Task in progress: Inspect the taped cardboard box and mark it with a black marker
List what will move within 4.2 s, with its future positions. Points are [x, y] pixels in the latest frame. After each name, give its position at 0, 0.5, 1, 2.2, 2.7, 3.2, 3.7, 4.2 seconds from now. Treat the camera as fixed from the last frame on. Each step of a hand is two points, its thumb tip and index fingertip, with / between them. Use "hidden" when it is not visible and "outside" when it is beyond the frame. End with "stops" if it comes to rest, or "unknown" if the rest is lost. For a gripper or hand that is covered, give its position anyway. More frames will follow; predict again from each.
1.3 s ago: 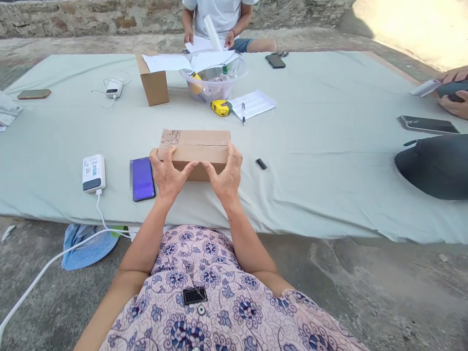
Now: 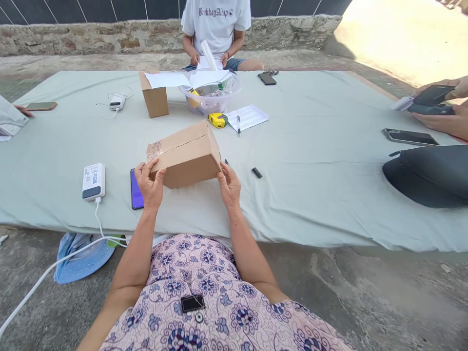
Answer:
taped brown cardboard box: [185, 155] [209, 154] [194, 157] [203, 164] [203, 162] [198, 166] stops
left hand: [164, 167]/[157, 160] [176, 170]/[179, 167] [164, 163]/[163, 147] [160, 172]/[171, 166] [168, 174]/[171, 175] [171, 164]/[157, 151] [200, 167]/[175, 147] [191, 167]/[174, 150]
right hand: [219, 172]/[219, 163] [238, 165]/[236, 152] [219, 169]/[216, 156] [227, 175]/[233, 160] [229, 169]/[232, 157] [222, 172]/[225, 161] stops

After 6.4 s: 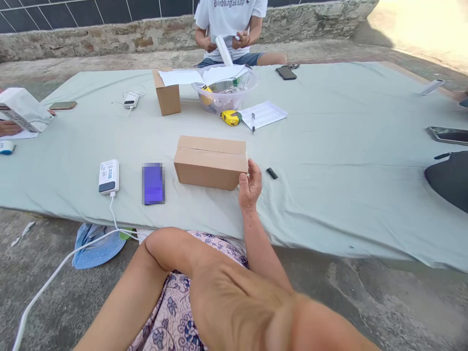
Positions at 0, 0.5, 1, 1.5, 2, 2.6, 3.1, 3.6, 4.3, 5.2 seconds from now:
taped brown cardboard box: [211, 162] [212, 163] [210, 164] [211, 162] [206, 161] [215, 153] [219, 154] [210, 156] [202, 154] [202, 161]
right hand: [241, 175]/[245, 162] [242, 176]/[247, 162] [242, 176]/[244, 162] [242, 175]/[243, 162] [235, 173]/[236, 157] [248, 174]/[247, 161] [244, 175]/[243, 163] [229, 176]/[234, 160] [220, 186]/[223, 169] [238, 182]/[240, 171]

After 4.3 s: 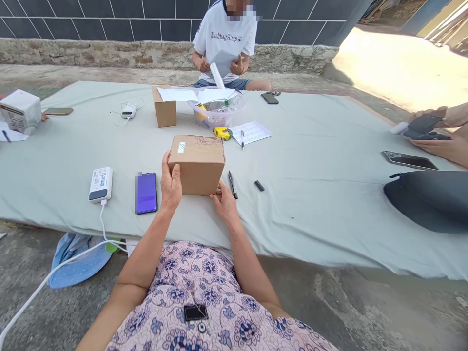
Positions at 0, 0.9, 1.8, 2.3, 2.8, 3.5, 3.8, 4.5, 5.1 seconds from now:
taped brown cardboard box: [197, 164] [197, 170] [200, 177] [208, 176] [204, 177] [200, 176] [201, 176] [206, 173] [206, 177]
left hand: [177, 163]/[169, 149] [161, 167]/[163, 166] [177, 176]/[163, 169] [182, 181]/[185, 168] [178, 179]/[181, 168] [170, 174]/[176, 169] [169, 171]/[172, 166] [200, 188]/[190, 169] [196, 187]/[186, 168]
right hand: [212, 195]/[215, 179] [230, 191]/[232, 182] [233, 188]/[232, 185] [245, 185]/[242, 183] [237, 188]/[246, 177] [191, 210]/[231, 177] [192, 207]/[234, 177] [214, 194]/[233, 172] [231, 191]/[229, 182]

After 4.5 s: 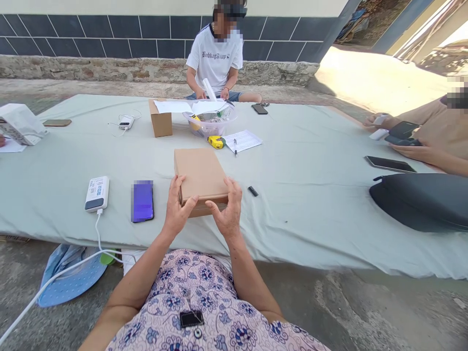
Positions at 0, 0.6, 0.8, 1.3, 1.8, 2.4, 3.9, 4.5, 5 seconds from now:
taped brown cardboard box: [200, 180] [201, 184] [198, 184] [200, 196] [204, 208] [199, 204] [198, 189] [182, 182] [186, 179]
left hand: [195, 194]/[185, 177] [191, 194]/[181, 176] [184, 197]/[178, 175] [173, 211]/[178, 185] [164, 218]/[178, 191] [154, 203]/[169, 183] [194, 196]/[179, 183] [168, 182]/[157, 175] [166, 181]/[154, 172]
right hand: [208, 200]/[226, 179] [224, 197]/[222, 189] [219, 208]/[218, 194] [213, 226]/[217, 188] [261, 191]/[240, 187] [251, 190]/[236, 188] [210, 202]/[221, 179] [200, 204]/[202, 187] [212, 197]/[213, 186]

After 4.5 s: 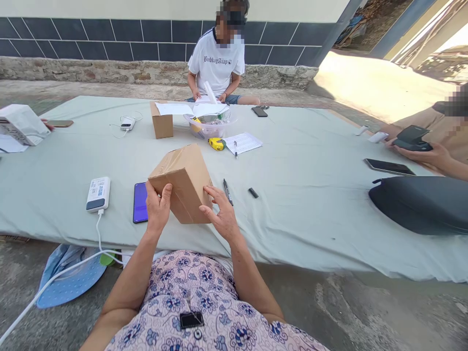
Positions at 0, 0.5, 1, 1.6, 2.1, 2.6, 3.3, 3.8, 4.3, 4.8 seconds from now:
taped brown cardboard box: [183, 183] [187, 180] [198, 185] [190, 188] [192, 189] [194, 193] [193, 194] [199, 191] [194, 188] [195, 186]
left hand: [169, 182]/[158, 176] [167, 182]/[155, 173] [175, 187]/[165, 182] [170, 186]/[160, 187] [160, 184]/[160, 186] [168, 186]/[159, 178] [169, 187]/[161, 182] [188, 194]/[167, 187] [180, 191]/[164, 185] [187, 194]/[169, 181]
right hand: [201, 205]/[202, 188] [213, 198]/[214, 188] [224, 197]/[235, 179] [213, 207]/[222, 185] [229, 193]/[225, 188] [231, 193]/[226, 187] [216, 200]/[224, 185] [208, 198]/[230, 183] [217, 195]/[223, 192] [205, 196]/[217, 194]

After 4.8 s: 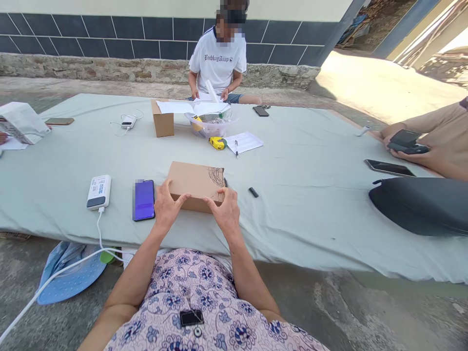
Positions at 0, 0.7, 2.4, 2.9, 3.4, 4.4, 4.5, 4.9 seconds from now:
taped brown cardboard box: [195, 185] [191, 185] [201, 172] stops
left hand: [188, 193]/[170, 180] [180, 190]/[167, 181] [211, 221]/[214, 206] [205, 206]/[207, 204] [194, 164]/[172, 144] [191, 162]/[184, 146] [191, 162]/[184, 145] [193, 183]/[182, 159]
right hand: [205, 195]/[217, 193] [220, 196]/[217, 189] [217, 159]/[219, 155] [218, 159]/[219, 156] [218, 162]/[220, 158] [218, 164]/[220, 159] [217, 165]/[220, 160] [216, 171]/[226, 150]

